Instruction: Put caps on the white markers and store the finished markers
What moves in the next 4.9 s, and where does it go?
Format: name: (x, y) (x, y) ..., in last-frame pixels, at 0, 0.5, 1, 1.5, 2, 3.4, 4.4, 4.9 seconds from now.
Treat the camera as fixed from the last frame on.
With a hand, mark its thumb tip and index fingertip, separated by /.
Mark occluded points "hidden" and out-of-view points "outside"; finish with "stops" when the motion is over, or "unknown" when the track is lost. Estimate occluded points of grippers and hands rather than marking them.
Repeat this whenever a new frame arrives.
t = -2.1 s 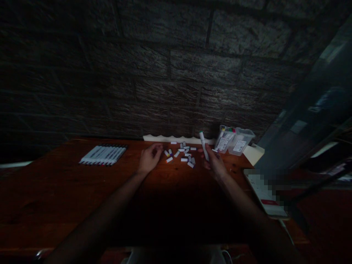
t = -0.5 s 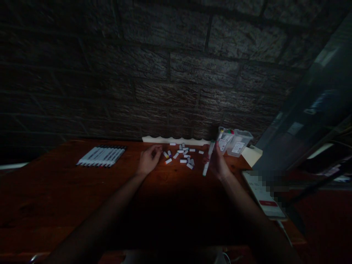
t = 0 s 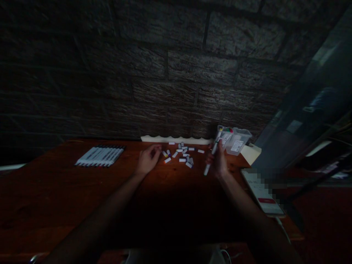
white marker with green end: (211, 159) (208, 159) (207, 158) (207, 158) (209, 161) (211, 154) (239, 140) (238, 135)
right hand: (220, 141)/(210, 149) (213, 142)/(207, 146) (216, 141)/(206, 147) (214, 142)/(205, 149) (219, 141)/(205, 148) (224, 139)/(217, 144) (233, 137)/(236, 128) (237, 135)/(246, 124)

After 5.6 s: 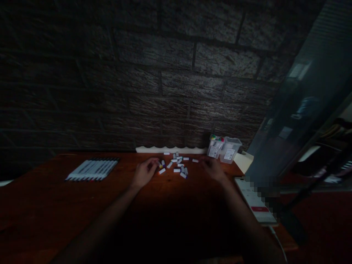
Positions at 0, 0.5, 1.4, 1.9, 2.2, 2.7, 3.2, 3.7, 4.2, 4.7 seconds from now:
uncapped white dual-tip marker: (109, 169) (109, 169) (155, 165) (153, 172) (150, 169) (149, 168) (148, 167) (150, 165) (149, 160) (145, 157)
left hand: (159, 163)/(160, 160) (139, 162)/(132, 161) (155, 161)/(156, 151) (154, 163)/(155, 157) (154, 159)/(153, 154) (151, 160)/(152, 152) (151, 160)/(151, 154) (152, 159)/(152, 153) (149, 156)/(149, 150) (142, 155)/(139, 150)
right hand: (201, 160)/(199, 163) (192, 171)/(190, 172) (189, 173)/(187, 173) (184, 181)/(183, 179) (185, 180)/(183, 179) (186, 180)/(184, 179) (185, 180)/(184, 180) (186, 180)/(185, 180) (186, 175)/(184, 171) (181, 182)/(180, 180)

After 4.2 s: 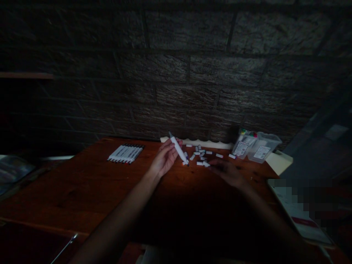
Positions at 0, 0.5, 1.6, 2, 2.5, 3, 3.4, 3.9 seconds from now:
white marker cap: (207, 164) (206, 169) (205, 175) (203, 176) (200, 178) stops
left hand: (175, 145)/(175, 140) (168, 143)/(166, 138) (167, 143)/(166, 137) (170, 148)/(168, 140) (173, 151)/(168, 141) (170, 150)/(164, 145) (171, 153)/(163, 147) (170, 139)/(172, 133)
right hand: (210, 168)/(207, 164) (205, 174)/(204, 172) (204, 181)/(203, 179) (204, 180)/(202, 178) (201, 183)/(199, 181) stops

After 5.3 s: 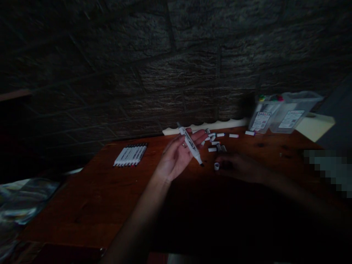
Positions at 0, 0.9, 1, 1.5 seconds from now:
uncapped white dual-tip marker: (190, 144) (181, 146) stops
left hand: (185, 137)/(191, 131) (170, 135)/(170, 132) (169, 135)/(169, 134) (171, 137)/(169, 140)

